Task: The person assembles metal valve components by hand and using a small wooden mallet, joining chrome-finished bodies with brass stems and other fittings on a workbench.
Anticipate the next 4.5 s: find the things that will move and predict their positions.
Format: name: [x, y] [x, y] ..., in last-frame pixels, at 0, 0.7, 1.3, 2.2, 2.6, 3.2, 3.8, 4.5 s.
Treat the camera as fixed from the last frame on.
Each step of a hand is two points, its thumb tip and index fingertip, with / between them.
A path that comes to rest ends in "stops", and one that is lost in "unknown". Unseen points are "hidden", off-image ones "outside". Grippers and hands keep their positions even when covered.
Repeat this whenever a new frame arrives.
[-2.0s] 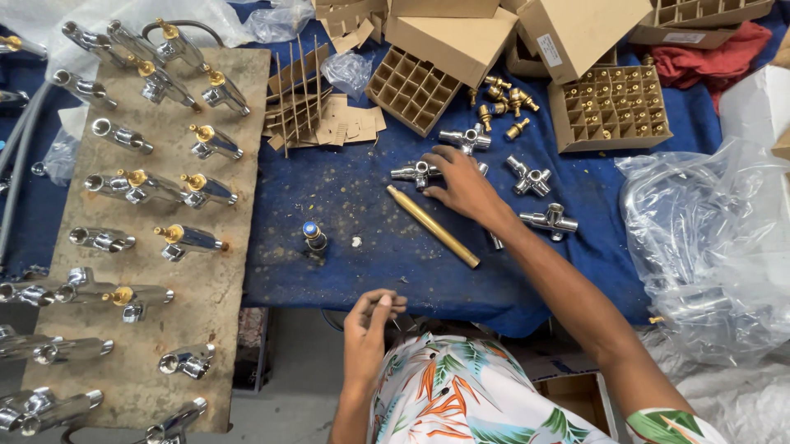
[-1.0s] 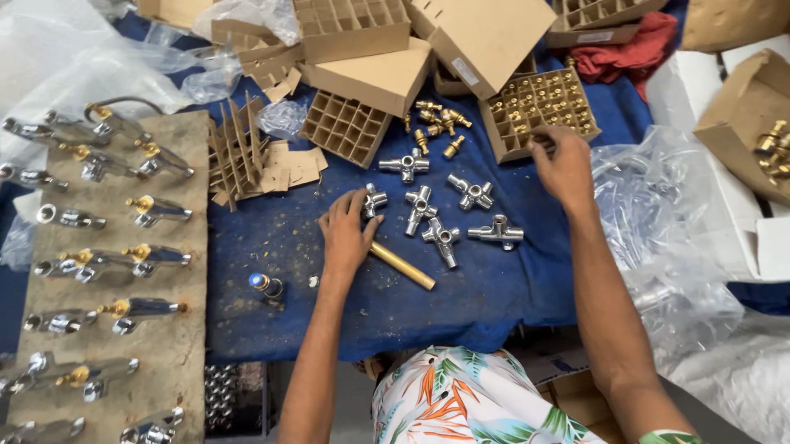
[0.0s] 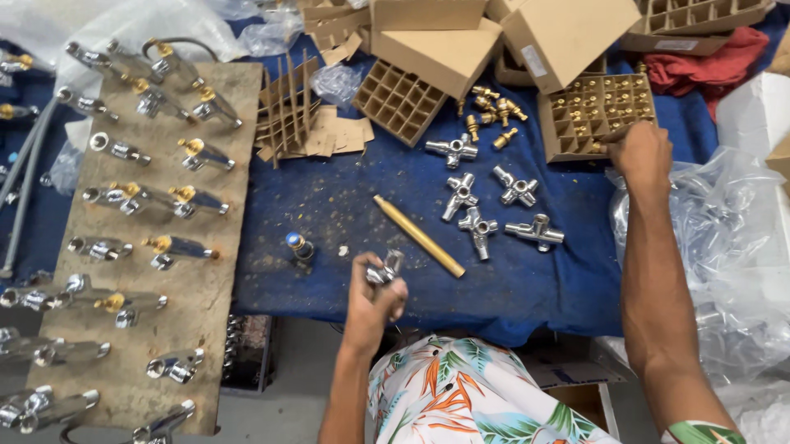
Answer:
chrome valve body: [385, 270] [331, 297] [343, 309] [352, 328] [353, 326] [274, 208] [242, 257] [251, 273]
brass valve stem with blue tip: hidden [571, 172] [417, 295] [389, 323] [385, 324] [331, 293] [273, 260] [279, 263]
brass valve stem with blue tip: [295, 242] [295, 242] [295, 242] [295, 242] [295, 242] [295, 242] [297, 247] [480, 159]
left hand: [398, 282]/[381, 260] [308, 300]/[312, 284] [316, 305]/[324, 281] [324, 315]/[337, 308] [324, 316]/[337, 307] [281, 204]/[275, 192] [227, 231]/[235, 223] [232, 256]/[231, 247]
right hand: [603, 145]/[617, 135] [596, 174]/[589, 174] [421, 304]/[416, 281] [383, 327]/[381, 314] [383, 344]/[388, 319] [423, 254]/[436, 234] [293, 251]/[288, 226] [454, 215]/[462, 208]

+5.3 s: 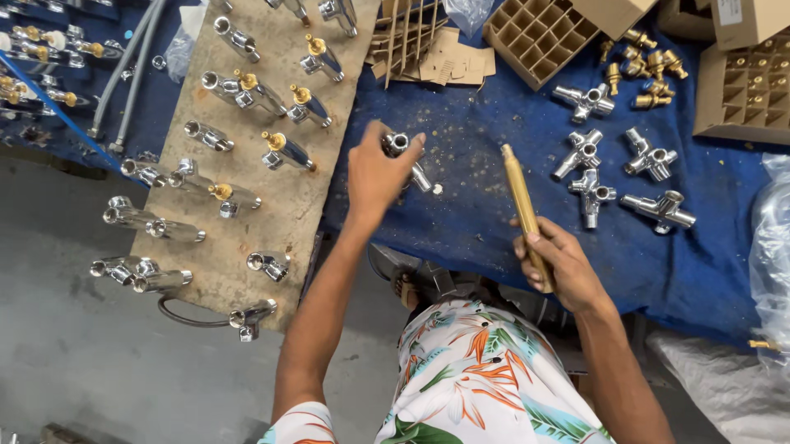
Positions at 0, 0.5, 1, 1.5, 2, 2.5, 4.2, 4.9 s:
chrome valve body: [405, 154] [404, 158] [415, 151] [421, 147] [422, 142] [428, 111] hidden [485, 139]
long brass rod: [526, 216] [480, 221] [479, 237] [479, 245] [484, 233] [470, 187] hidden [528, 204]
left hand: [413, 139]/[387, 144] [412, 136]/[388, 161] [443, 124]/[391, 88] [499, 237]/[488, 200] [485, 249]/[471, 206] [484, 193]/[480, 176] unknown
right hand: [533, 236]/[515, 228] [495, 244]/[477, 241] [502, 254]/[487, 226] [505, 254]/[497, 242] [503, 217]/[483, 228] [423, 183]/[414, 191] [423, 194]/[430, 177] [533, 226]/[550, 209]

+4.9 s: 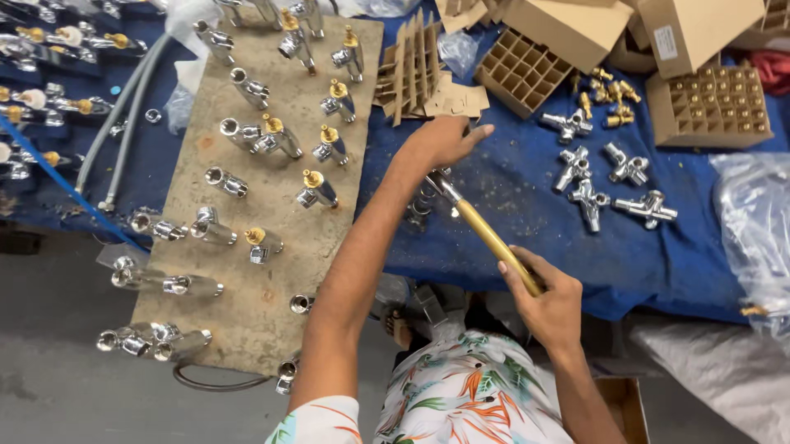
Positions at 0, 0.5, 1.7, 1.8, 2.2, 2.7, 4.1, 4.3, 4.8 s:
chrome valve body: [441, 184] [452, 186] [452, 187] [453, 189] [446, 178] [439, 140] [474, 235] [484, 226] [475, 223]
long brass rod: [497, 247] [504, 228] [533, 224] [535, 229] [580, 222] [606, 189] [563, 195] stops
brass valve stem with blue tip: hidden hidden hidden hidden hidden hidden hidden [623, 185] [536, 232]
left hand: [494, 132]/[467, 136] [496, 136]/[466, 134] [483, 128]/[456, 118] [482, 127]/[454, 126] [477, 135]/[444, 136] [435, 115]/[423, 146] [493, 248]/[460, 209] [491, 246]/[456, 205] [486, 233]/[443, 212]
right hand: [503, 265]/[515, 246] [509, 258]/[520, 240] [529, 253]/[537, 237] [530, 253]/[537, 236] [567, 246]/[574, 233] [550, 229]/[562, 213] unknown

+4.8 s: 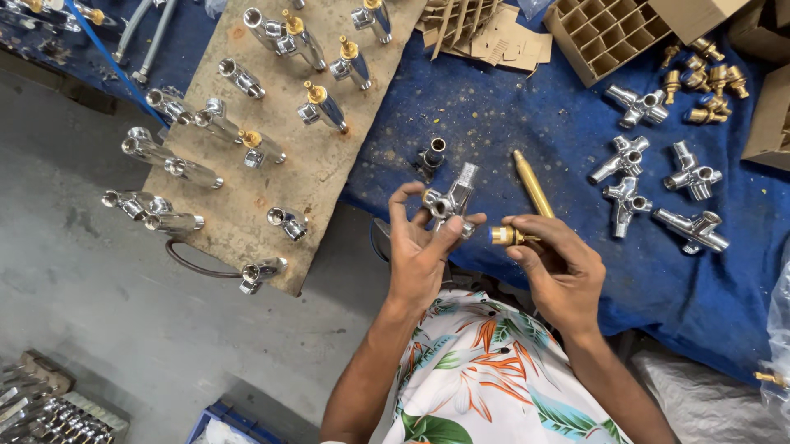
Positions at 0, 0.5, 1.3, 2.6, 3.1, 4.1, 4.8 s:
chrome valve body: [452, 205] [448, 214] [452, 191] [461, 214] [437, 182] [434, 135] [443, 129]
brass valve stem with blue tip: [510, 234] [528, 230] [499, 211] [507, 226] [478, 208] hidden hidden
left hand: [455, 219]/[425, 183] [454, 215]/[442, 201] [453, 200]/[450, 177] [470, 224]/[471, 192] [452, 190]/[444, 168] [431, 160]/[416, 121] [435, 153]/[422, 133]
right hand: [513, 243]/[519, 219] [525, 241]/[534, 216] [496, 214]/[502, 199] [509, 224]/[507, 217] [523, 203]/[514, 214] [545, 220]/[524, 216] [527, 218]/[510, 216]

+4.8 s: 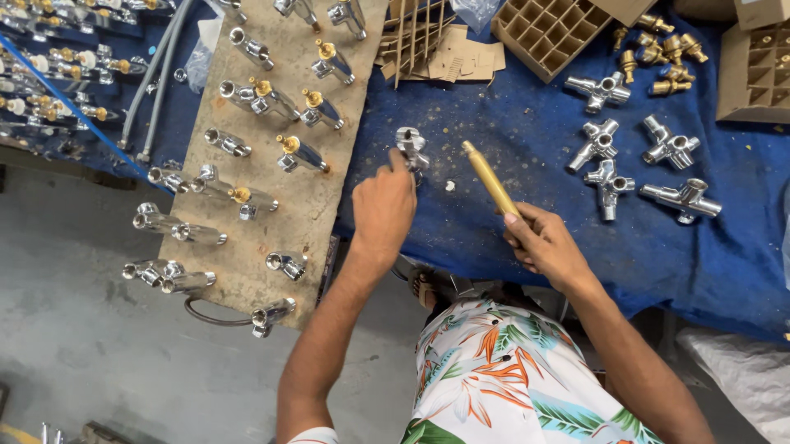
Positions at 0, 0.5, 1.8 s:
long brass rod: [495, 189] [491, 196] [487, 210]
left hand: [408, 171]/[393, 155] [385, 165]/[397, 134] [427, 114]/[421, 141]

